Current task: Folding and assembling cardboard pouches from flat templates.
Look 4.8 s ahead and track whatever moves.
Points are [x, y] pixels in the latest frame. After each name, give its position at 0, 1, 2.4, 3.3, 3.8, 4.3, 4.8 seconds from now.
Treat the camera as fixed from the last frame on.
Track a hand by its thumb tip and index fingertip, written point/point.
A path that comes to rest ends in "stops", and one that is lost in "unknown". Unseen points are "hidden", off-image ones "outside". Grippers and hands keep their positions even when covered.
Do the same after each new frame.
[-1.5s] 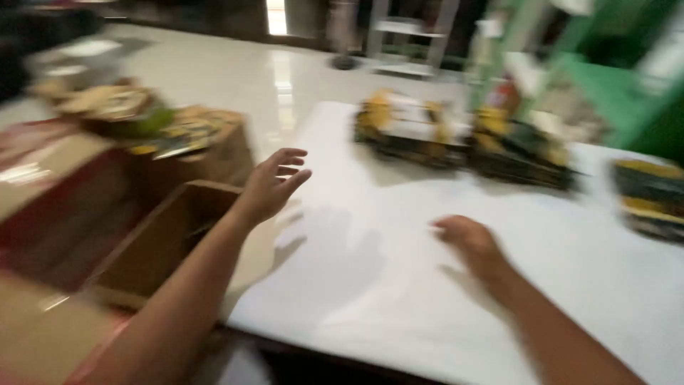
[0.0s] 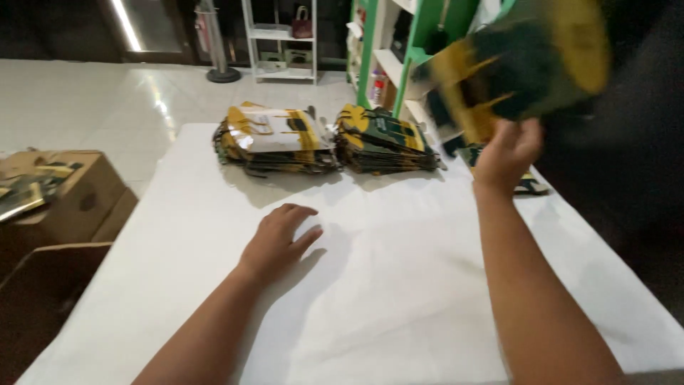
green and yellow cardboard pouch: [513, 73] [310, 189] [311, 204] [328, 207] [327, 213] [326, 216] [306, 203]
left hand: [319, 229]/[316, 216] [258, 204]/[263, 178] [328, 263]/[292, 173] [338, 256]/[299, 180] [313, 228]/[311, 206] [296, 219]/[304, 207] [269, 195]/[286, 192]
right hand: [499, 111]/[516, 110] [339, 198]/[334, 199] [303, 236]/[324, 170] [347, 202]/[351, 182] [340, 212]/[349, 194] [345, 211]/[338, 199] [336, 233]/[324, 209]

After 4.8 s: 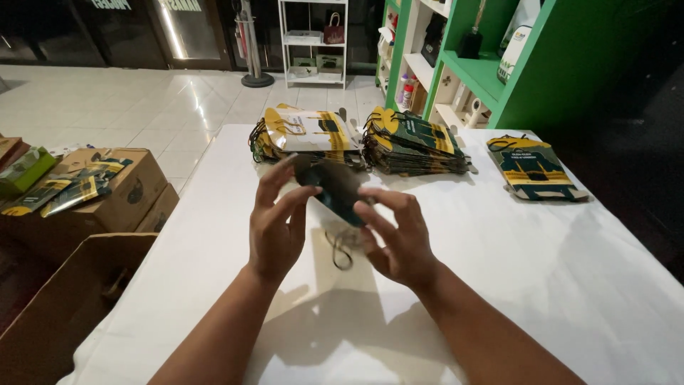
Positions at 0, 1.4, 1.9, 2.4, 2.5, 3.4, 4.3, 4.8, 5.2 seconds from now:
green and yellow cardboard pouch: [337, 200] [358, 190] [357, 190] [352, 187] [348, 187] [356, 205] [349, 211] stops
left hand: [302, 190]/[319, 188] [352, 223]/[350, 211] [348, 223]/[350, 218] [348, 226]/[336, 188] [344, 225]/[323, 176] [329, 213]/[312, 170] [356, 236]/[354, 203] [351, 238]/[343, 213] [348, 236]/[340, 216]
right hand: [364, 230]/[354, 205] [366, 216]/[363, 206] [359, 222]/[352, 218] [347, 251]/[377, 217] [345, 244]/[378, 215] [391, 212]/[395, 171] [348, 239]/[355, 199] [352, 230]/[361, 205] [350, 230]/[344, 218]

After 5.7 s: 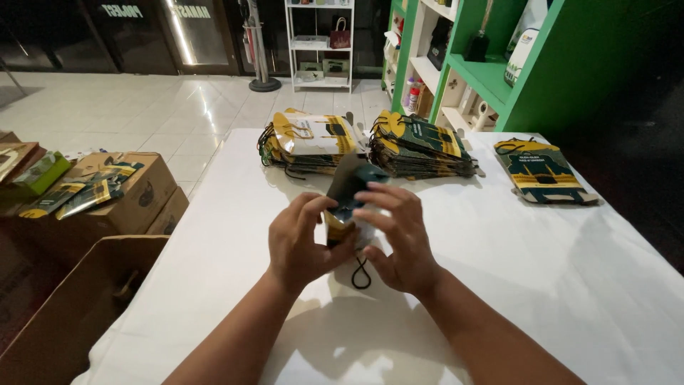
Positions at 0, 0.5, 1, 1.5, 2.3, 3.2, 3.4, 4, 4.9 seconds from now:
green and yellow cardboard pouch: [352, 205] [366, 208] [363, 210] [363, 213] [349, 212] [354, 212] [352, 211] [345, 210] [352, 194]
left hand: [362, 232]/[333, 201] [347, 226]/[352, 199] [349, 233]/[335, 227] [348, 233]/[335, 230] [353, 226]/[353, 198] [355, 231]/[357, 221] [351, 226]/[355, 218] [355, 228]/[354, 220] [328, 203]/[323, 182]
right hand: [364, 255]/[353, 213] [365, 217]/[378, 212] [362, 216]/[368, 218] [361, 225]/[369, 227] [365, 225]/[360, 208] [368, 215]/[373, 211] [361, 215]/[368, 205] [358, 220]/[359, 213] [371, 214]/[397, 161]

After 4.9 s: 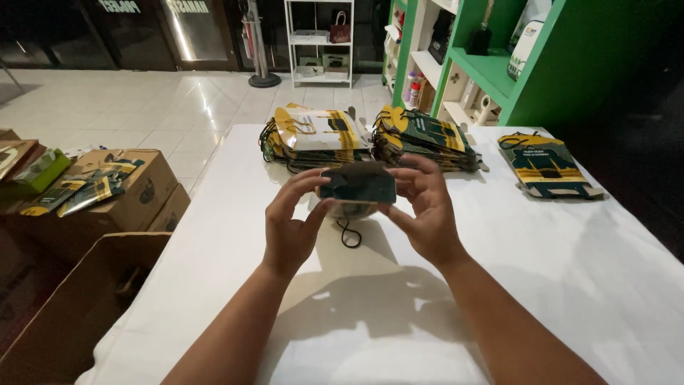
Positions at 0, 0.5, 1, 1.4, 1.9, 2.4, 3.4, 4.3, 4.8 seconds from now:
green and yellow cardboard pouch: [357, 189] [353, 195] [374, 218] [343, 196] [364, 208] [364, 208] [362, 213] [361, 214] [367, 211]
left hand: [333, 199]/[328, 178] [371, 236]/[352, 186] [372, 265]/[387, 231] [354, 233]/[340, 192] [364, 248]/[357, 218] [366, 248]/[358, 217] [361, 234]/[339, 205] [356, 246]/[344, 208] [364, 241]/[352, 203]
right hand: [376, 210]/[403, 157] [375, 213]/[366, 195] [399, 196]/[387, 190] [367, 220]/[368, 178] [366, 216]/[371, 194] [367, 216]/[368, 194] [378, 232]/[381, 195] [370, 239]/[380, 205] [378, 236]/[384, 202]

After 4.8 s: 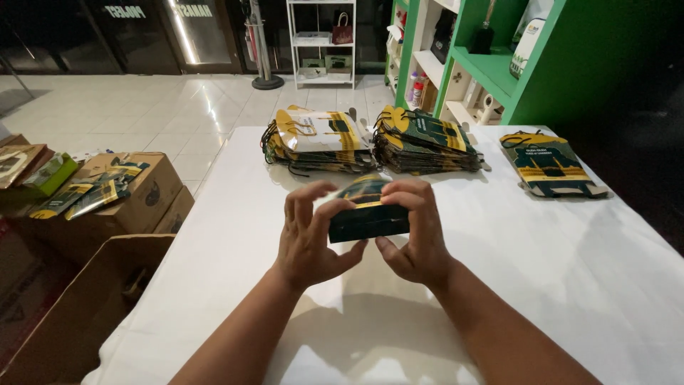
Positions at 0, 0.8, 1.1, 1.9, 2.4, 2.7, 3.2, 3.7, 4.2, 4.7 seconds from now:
green and yellow cardboard pouch: [367, 212] [372, 172] [354, 201] [357, 217] [358, 217] [359, 216] [355, 216] [356, 221] [361, 224] [360, 225]
left hand: [364, 241]/[351, 203] [358, 224]/[347, 195] [348, 223]/[320, 165] [371, 251]/[348, 186] [367, 249]/[343, 189] [364, 251]/[344, 192] [372, 251]/[344, 199] [363, 230]/[356, 196] [350, 225]/[337, 203] [345, 221]/[332, 201]
right hand: [378, 236]/[383, 203] [391, 189]/[391, 170] [371, 217]/[374, 190] [376, 235]/[371, 240] [429, 159]/[422, 162] [416, 173]/[411, 169] [378, 217]/[375, 191] [379, 214]/[374, 184] [377, 222]/[377, 197] [383, 220]/[386, 192]

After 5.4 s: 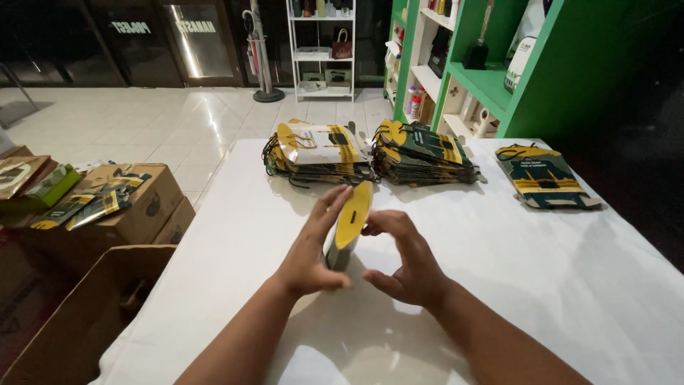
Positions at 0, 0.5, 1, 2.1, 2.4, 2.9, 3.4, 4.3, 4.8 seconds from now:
green and yellow cardboard pouch: [348, 228] [353, 252] [367, 219] [364, 233] [365, 230] [363, 226] [362, 227] [356, 219] [357, 215]
left hand: [351, 296]/[353, 186] [363, 252]/[367, 225] [353, 233]/[355, 201] [346, 217]/[359, 219] [367, 248]/[357, 206] [360, 238]/[363, 218] [362, 243]/[356, 228] [344, 222]/[337, 203] [345, 220]/[326, 191]
right hand: [360, 276]/[373, 210] [356, 245]/[351, 217] [387, 221]/[384, 196] [383, 216]/[373, 222] [385, 213]/[376, 216] [374, 226]/[371, 216] [374, 228]/[370, 224] [368, 234]/[369, 207] [364, 234]/[375, 213]

